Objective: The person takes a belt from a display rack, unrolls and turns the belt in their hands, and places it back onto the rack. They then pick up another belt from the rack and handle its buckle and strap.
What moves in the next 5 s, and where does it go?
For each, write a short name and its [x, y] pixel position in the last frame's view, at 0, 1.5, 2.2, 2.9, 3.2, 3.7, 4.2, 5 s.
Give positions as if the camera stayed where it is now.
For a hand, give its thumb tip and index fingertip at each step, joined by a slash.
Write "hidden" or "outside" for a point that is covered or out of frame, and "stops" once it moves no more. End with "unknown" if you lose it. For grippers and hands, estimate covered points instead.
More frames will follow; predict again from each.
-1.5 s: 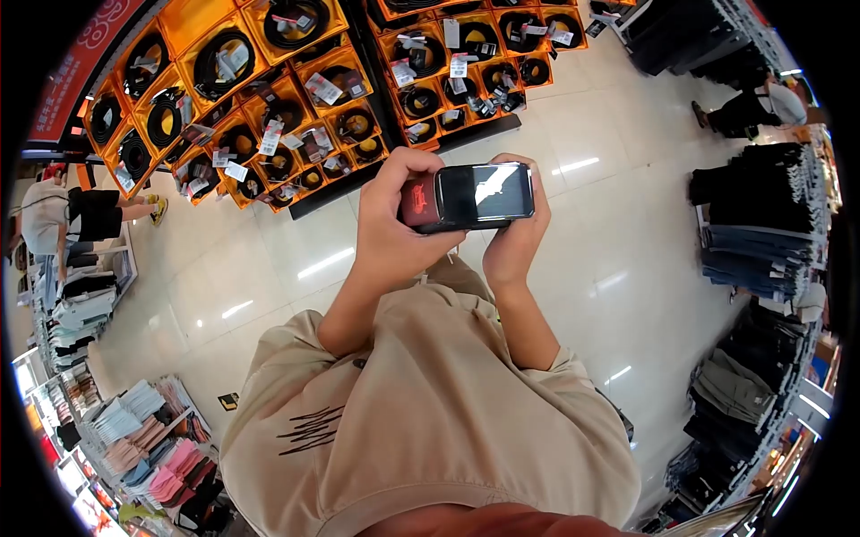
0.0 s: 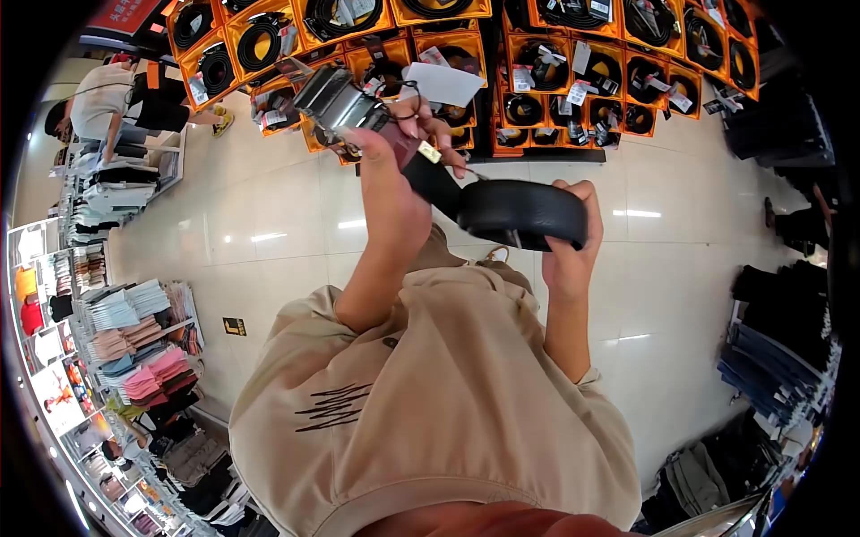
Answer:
black leather belt with metal buckle: [473, 205] [506, 234] [501, 266] [600, 267] [598, 253] [521, 217] [507, 209] [526, 189]
left hand: [331, 133]/[422, 123] [185, 197]/[218, 194] [190, 203]/[219, 203] [571, 256]/[567, 251] [568, 282]/[561, 251] [390, 109]/[389, 117] [333, 124]/[333, 129] [506, 165]/[497, 161]
right hand: [543, 224]/[564, 209] [703, 276]/[699, 277] [705, 272]/[694, 283] [678, 228]/[654, 241] [673, 230]/[658, 217] [586, 251]/[557, 269] [593, 261]/[579, 259] [592, 242]/[593, 225]

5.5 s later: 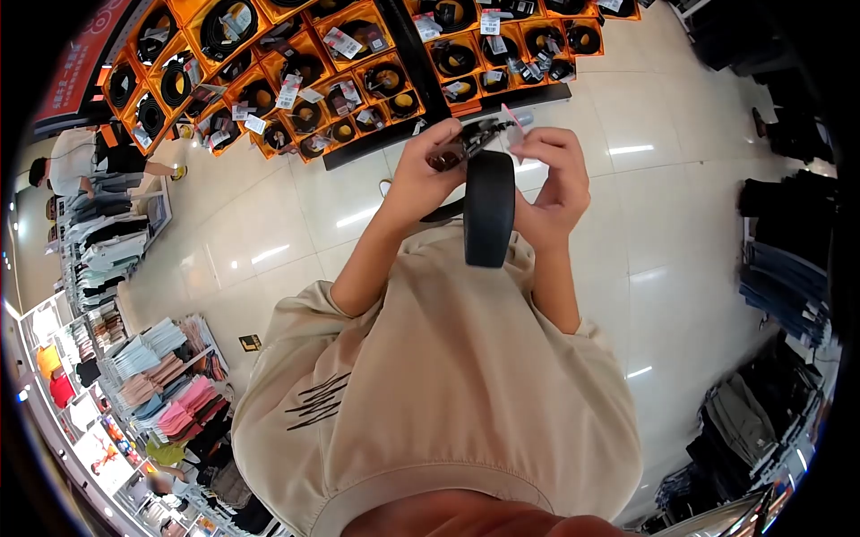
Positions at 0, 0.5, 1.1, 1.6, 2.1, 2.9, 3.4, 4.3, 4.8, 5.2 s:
black leather belt with metal buckle: [488, 195] [472, 211] [476, 155] [427, 217] [468, 209] [498, 190] [537, 195] [545, 174] [484, 193] [382, 231]
left hand: [475, 166]/[470, 136] [464, 168]/[458, 151] [455, 171]/[427, 146] [273, 164]/[346, 161] [405, 193]/[421, 143] [483, 218]/[488, 171] [522, 202]/[531, 186] [538, 160]/[533, 166] [488, 161]/[487, 172] [368, 204]/[383, 206]
right hand: [494, 175]/[517, 144] [471, 190]/[466, 178] [543, 189]/[558, 183] [631, 178]/[575, 199] [565, 167]/[545, 190] [509, 155]/[535, 172] [543, 146]/[536, 102] [554, 117]/[522, 86] [502, 128]/[481, 102] [377, 157]/[370, 118]

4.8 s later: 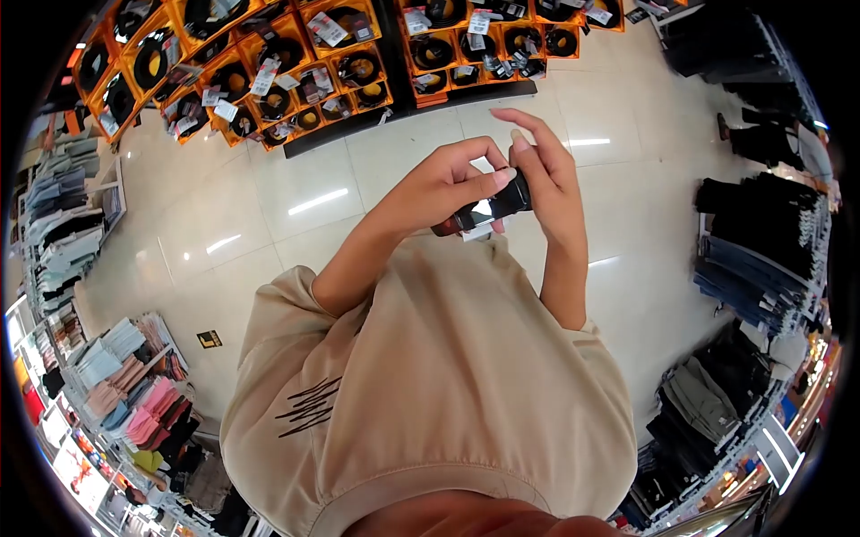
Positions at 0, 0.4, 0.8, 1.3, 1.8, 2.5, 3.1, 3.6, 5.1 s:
black leather belt with metal buckle: [497, 201] [405, 236] [357, 293] [340, 343] [367, 361] [419, 346] [422, 330] [341, 299] [316, 308]
left hand: [508, 174]/[502, 182] [397, 210]/[405, 211] [345, 270]/[354, 266] [318, 332]/[327, 331] [352, 346]/[358, 344] [398, 333]/[399, 330] [387, 310]/[399, 304] [292, 299]/[290, 313] [189, 273]/[185, 264]
right hand: [518, 142]/[499, 114] [409, 163]/[401, 122] [345, 241]/[329, 199] [357, 313]/[345, 278] [361, 342]/[346, 308] [420, 320]/[402, 278] [429, 303]/[415, 262] [408, 360]/[408, 355] [444, 324]/[437, 315]

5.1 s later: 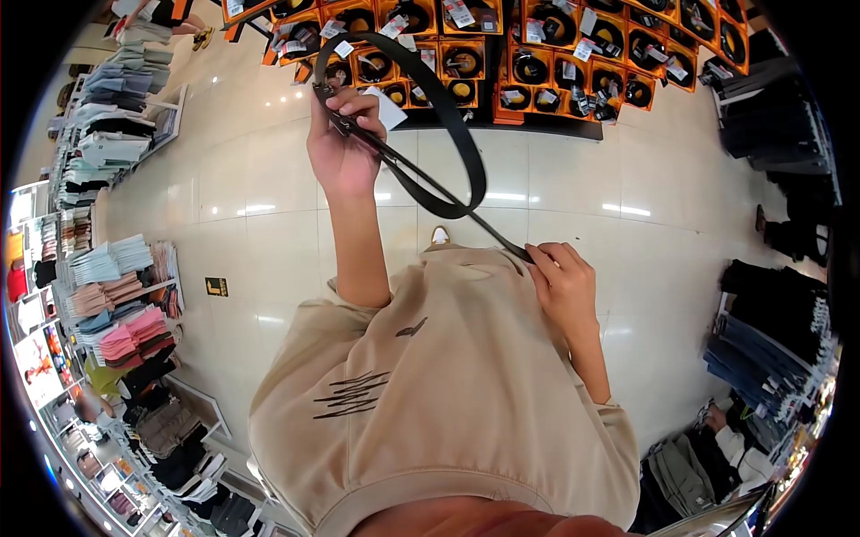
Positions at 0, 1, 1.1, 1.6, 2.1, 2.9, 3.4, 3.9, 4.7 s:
black leather belt with metal buckle: [437, 188] [465, 224] [506, 162] [511, 237] [528, 234] [547, 215] [506, 232] [496, 219] [492, 191]
left hand: [319, 101]/[328, 84] [377, 123]/[401, 119] [450, 143]/[476, 147] [500, 216]/[502, 222] [526, 222]/[537, 225] [454, 193]/[467, 197] [489, 213]/[501, 213] [442, 193]/[453, 198] [393, 162]/[428, 190]
right hand: [535, 265]/[534, 251] [555, 230]/[574, 186] [537, 218]/[574, 160] [544, 187]/[555, 192] [541, 186]/[552, 187] [656, 183]/[665, 180] [517, 209]/[532, 214] [573, 189]/[570, 215] [559, 186]/[543, 200]

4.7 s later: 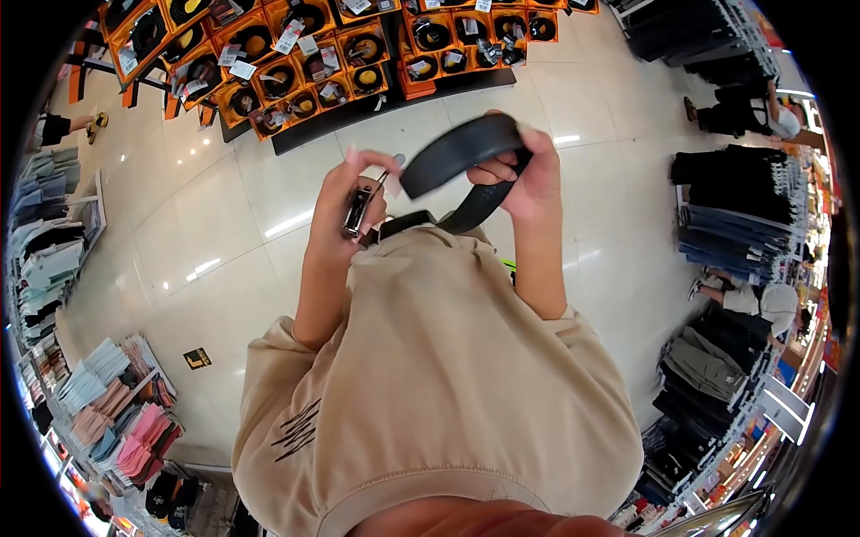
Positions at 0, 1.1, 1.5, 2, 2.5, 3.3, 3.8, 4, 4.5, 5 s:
black leather belt with metal buckle: [464, 150] [491, 116] [553, 105] [592, 89] [549, 101] [543, 148] [555, 119] [561, 144] [569, 150] [566, 127]
left hand: [353, 154]/[394, 172] [456, 118]/[487, 132] [519, 97]/[548, 115] [580, 103]/[578, 91] [552, 114]/[538, 99] [553, 166]/[544, 130] [548, 140]/[537, 114] [549, 171]/[539, 144] [562, 179]/[558, 158] [550, 163]/[550, 146]
right hand: [529, 127]/[515, 145] [482, 160]/[500, 133] [552, 132]/[560, 116] [595, 108]/[598, 93] [561, 106]/[574, 87] [560, 148]/[555, 114] [556, 130]/[571, 106] [567, 139]/[575, 107] [566, 139]/[581, 123] [573, 142]/[587, 125]

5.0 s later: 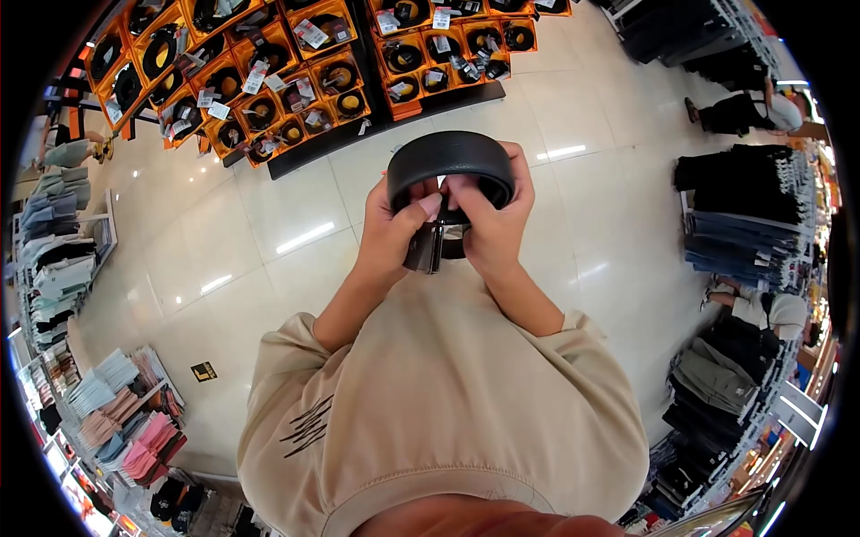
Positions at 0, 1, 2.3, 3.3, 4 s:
black leather belt with metal buckle: [450, 158] [463, 189] [467, 183] [481, 133] [461, 188]
left hand: [435, 201]/[435, 182] [456, 220]/[453, 187] [449, 207]/[445, 180] [342, 144]/[386, 119] [305, 135]/[358, 105]
right hand: [454, 175]/[477, 150] [471, 193]/[493, 150] [477, 189]/[488, 178] [503, 160]/[512, 162] [485, 194]/[491, 183]

